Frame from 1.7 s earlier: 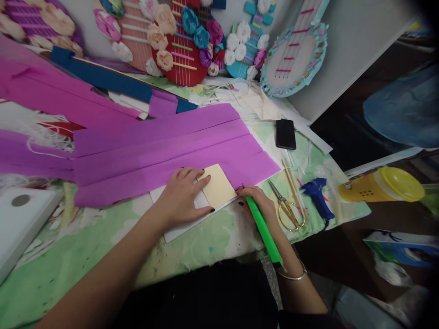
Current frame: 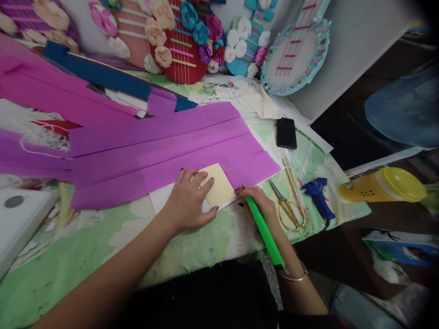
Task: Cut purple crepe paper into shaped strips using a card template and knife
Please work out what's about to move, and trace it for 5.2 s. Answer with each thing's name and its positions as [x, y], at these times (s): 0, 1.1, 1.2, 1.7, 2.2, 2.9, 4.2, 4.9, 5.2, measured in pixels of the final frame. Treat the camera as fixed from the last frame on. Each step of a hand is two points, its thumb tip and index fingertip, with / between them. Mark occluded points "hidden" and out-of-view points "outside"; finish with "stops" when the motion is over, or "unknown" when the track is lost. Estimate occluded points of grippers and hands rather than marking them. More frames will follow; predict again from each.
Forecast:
green utility knife: [264, 230] [265, 230] [266, 228] [285, 194] [256, 199] [251, 202] [250, 202] [271, 188] [266, 189]
left hand: [215, 207]/[214, 180] [217, 205]/[223, 183] [217, 205]/[223, 183] [218, 205]/[224, 183] [217, 206]/[223, 184] [218, 207]/[223, 184] [218, 207]/[222, 183] stops
right hand: [243, 202]/[238, 195] [242, 202]/[239, 194] [243, 202]/[244, 191] [255, 177]/[246, 172] [237, 183]/[232, 169] [234, 184]/[228, 174] [232, 184]/[228, 173] [250, 173]/[242, 165] [243, 176]/[237, 167]

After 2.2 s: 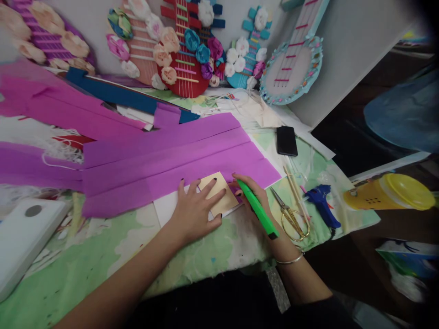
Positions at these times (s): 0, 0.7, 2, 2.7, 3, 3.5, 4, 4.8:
green utility knife: [257, 207] [252, 210] [252, 210] [271, 196] [267, 197] [266, 197] [262, 202] [261, 203]
right hand: [238, 191]/[233, 178] [235, 193]/[230, 182] [233, 192]/[229, 182] [250, 181]/[243, 173] [243, 184]/[237, 175] [243, 184]/[238, 175] [241, 187]/[238, 174] [239, 189]/[237, 174]

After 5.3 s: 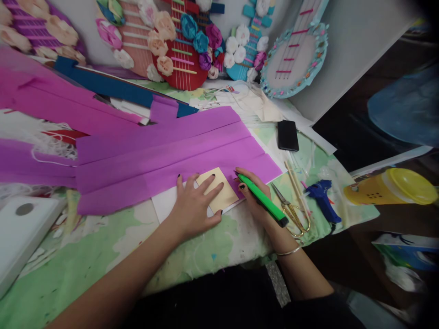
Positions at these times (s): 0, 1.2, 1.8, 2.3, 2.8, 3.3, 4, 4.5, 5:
green utility knife: [263, 198] [264, 197] [275, 188] [265, 193] [260, 196] [234, 194] [236, 194] [232, 195] [231, 196]
right hand: [240, 184]/[237, 170] [242, 182]/[239, 170] [260, 176]/[243, 175] [243, 182]/[241, 173] [242, 181]/[238, 173] [229, 179]/[223, 176] stops

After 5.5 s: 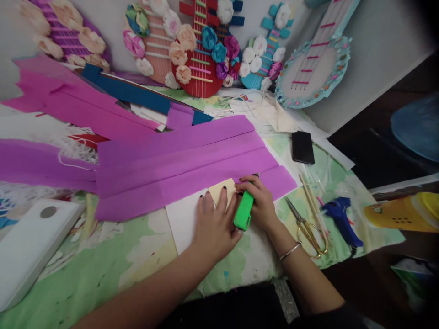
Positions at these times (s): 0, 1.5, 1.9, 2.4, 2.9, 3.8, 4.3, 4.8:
green utility knife: [244, 209] [290, 211] [284, 215] [279, 222] [272, 221] stops
left hand: [238, 226]/[236, 195] [232, 229]/[232, 195] [219, 223]/[231, 198] [219, 217]/[231, 200] [220, 208]/[229, 200] [219, 205]/[229, 200] [219, 205]/[229, 203] unknown
right hand: [239, 194]/[236, 191] [269, 201]/[267, 185] [265, 205]/[261, 189] [267, 209]/[260, 193] [264, 212]/[252, 196] stops

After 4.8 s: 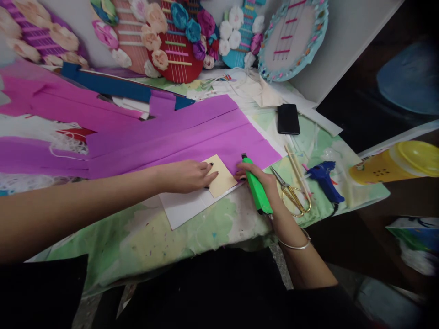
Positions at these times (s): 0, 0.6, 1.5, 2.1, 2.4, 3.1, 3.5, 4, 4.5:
green utility knife: [256, 186] [256, 187] [260, 179] [255, 178] [254, 179] [246, 165] stops
right hand: [246, 180]/[237, 167] [245, 179]/[237, 168] [242, 173]/[236, 162] [238, 171]/[232, 161] [238, 171]/[233, 161] [230, 159]/[225, 151] stops

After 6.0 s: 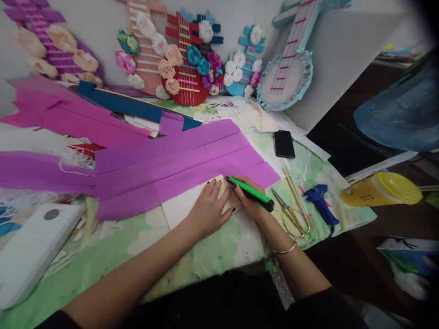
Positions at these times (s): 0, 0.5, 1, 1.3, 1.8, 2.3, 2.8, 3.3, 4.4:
green utility knife: [251, 192] [252, 193] [254, 195] [254, 195] [257, 199] [259, 201] [260, 202] [262, 205] [267, 214]
right hand: [236, 185]/[232, 177] [237, 186]/[233, 178] [238, 186]/[233, 179] [238, 187]/[234, 180] [240, 190]/[237, 182] [241, 192]/[238, 185] [244, 195]/[240, 187] [245, 197]/[241, 189] [249, 204]/[245, 195]

